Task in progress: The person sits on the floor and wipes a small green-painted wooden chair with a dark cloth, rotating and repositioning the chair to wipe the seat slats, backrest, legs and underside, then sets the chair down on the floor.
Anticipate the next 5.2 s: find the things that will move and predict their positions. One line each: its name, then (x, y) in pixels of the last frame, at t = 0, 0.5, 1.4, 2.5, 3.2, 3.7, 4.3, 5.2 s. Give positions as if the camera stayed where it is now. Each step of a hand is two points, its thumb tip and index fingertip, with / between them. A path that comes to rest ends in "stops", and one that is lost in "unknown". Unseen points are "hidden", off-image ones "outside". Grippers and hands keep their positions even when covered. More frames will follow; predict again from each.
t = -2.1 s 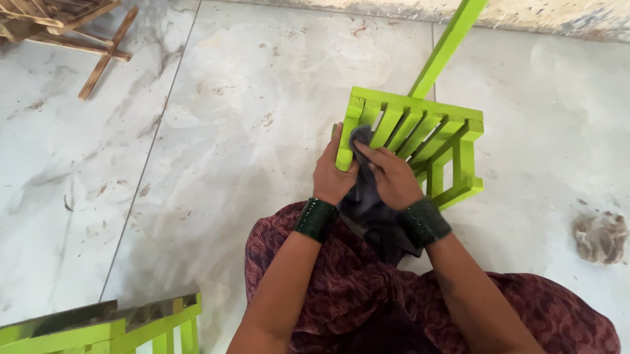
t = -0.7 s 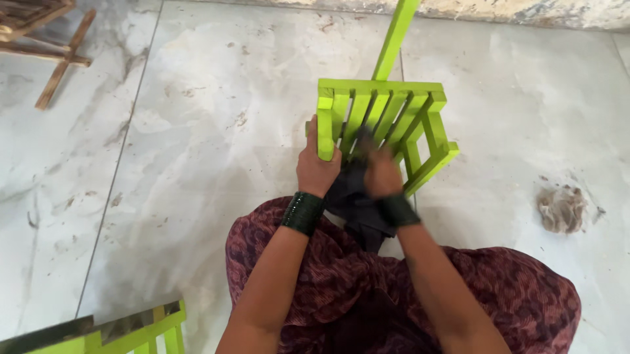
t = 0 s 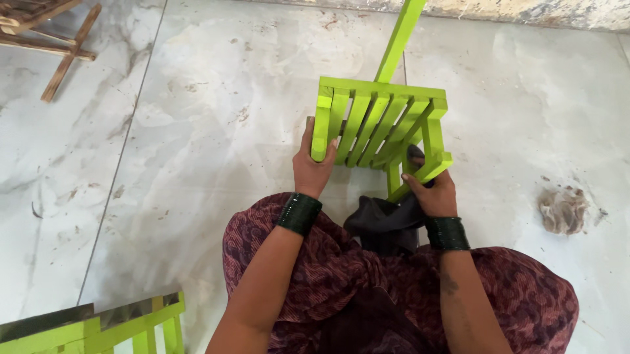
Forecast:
small green slatted wooden chair: (379, 130) (372, 125) (385, 120) (344, 106) (331, 105) stops
dark grey cloth: (392, 211) (387, 215) (394, 217) (348, 199) (405, 209) (373, 196) (366, 213) (370, 214)
left hand: (333, 141)/(310, 115) (312, 126)/(309, 123) (318, 124)/(319, 125) (351, 148)/(343, 128) (308, 99)/(308, 98) (309, 102)/(308, 99) (293, 90)/(293, 87) (287, 91)/(289, 88)
right hand: (406, 176)/(419, 163) (394, 182)/(402, 181) (405, 176)/(414, 173) (338, 157)/(346, 138) (449, 175)/(457, 150) (390, 166)/(382, 135) (395, 208)/(381, 186) (399, 193)/(407, 177)

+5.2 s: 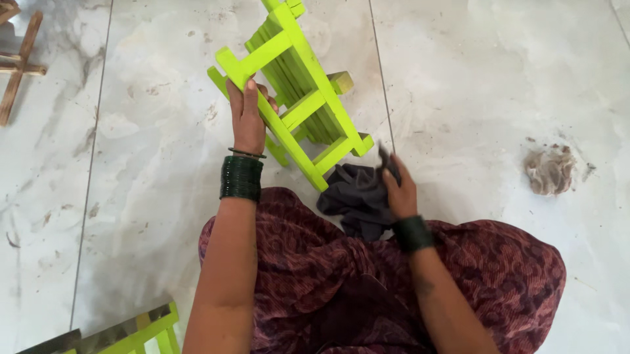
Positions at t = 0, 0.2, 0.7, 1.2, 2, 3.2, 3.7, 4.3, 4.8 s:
small green slatted wooden chair: (295, 90) (301, 104) (293, 102) (299, 101) (299, 99) (298, 102) (320, 118) (307, 127) (261, 123)
dark grey cloth: (358, 197) (349, 196) (366, 200) (366, 200) (347, 186) (351, 187) (333, 206) stops
left hand: (250, 82)/(253, 79) (247, 83)/(255, 81) (243, 91)/(244, 96) (259, 87)/(252, 90) (260, 80)/(247, 87) (262, 82)/(252, 89) (286, 113)/(273, 105) (314, 128)/(286, 112) (317, 123)/(305, 101)
right hand: (385, 172)/(392, 154) (347, 177)/(359, 148) (314, 191)/(320, 169) (315, 185)/(322, 164) (354, 147)/(360, 133) (335, 189)/(341, 163) (335, 196)/(341, 181) (354, 174)/(364, 155) (319, 126)/(319, 115)

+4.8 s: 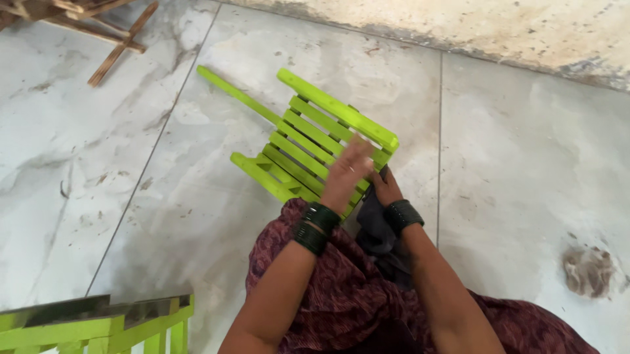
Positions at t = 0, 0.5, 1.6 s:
left hand: (372, 162)/(365, 139) (397, 199)/(404, 188) (393, 321)/(411, 305)
right hand: (367, 165)/(368, 154) (361, 178)/(364, 175) (334, 230)/(329, 201)

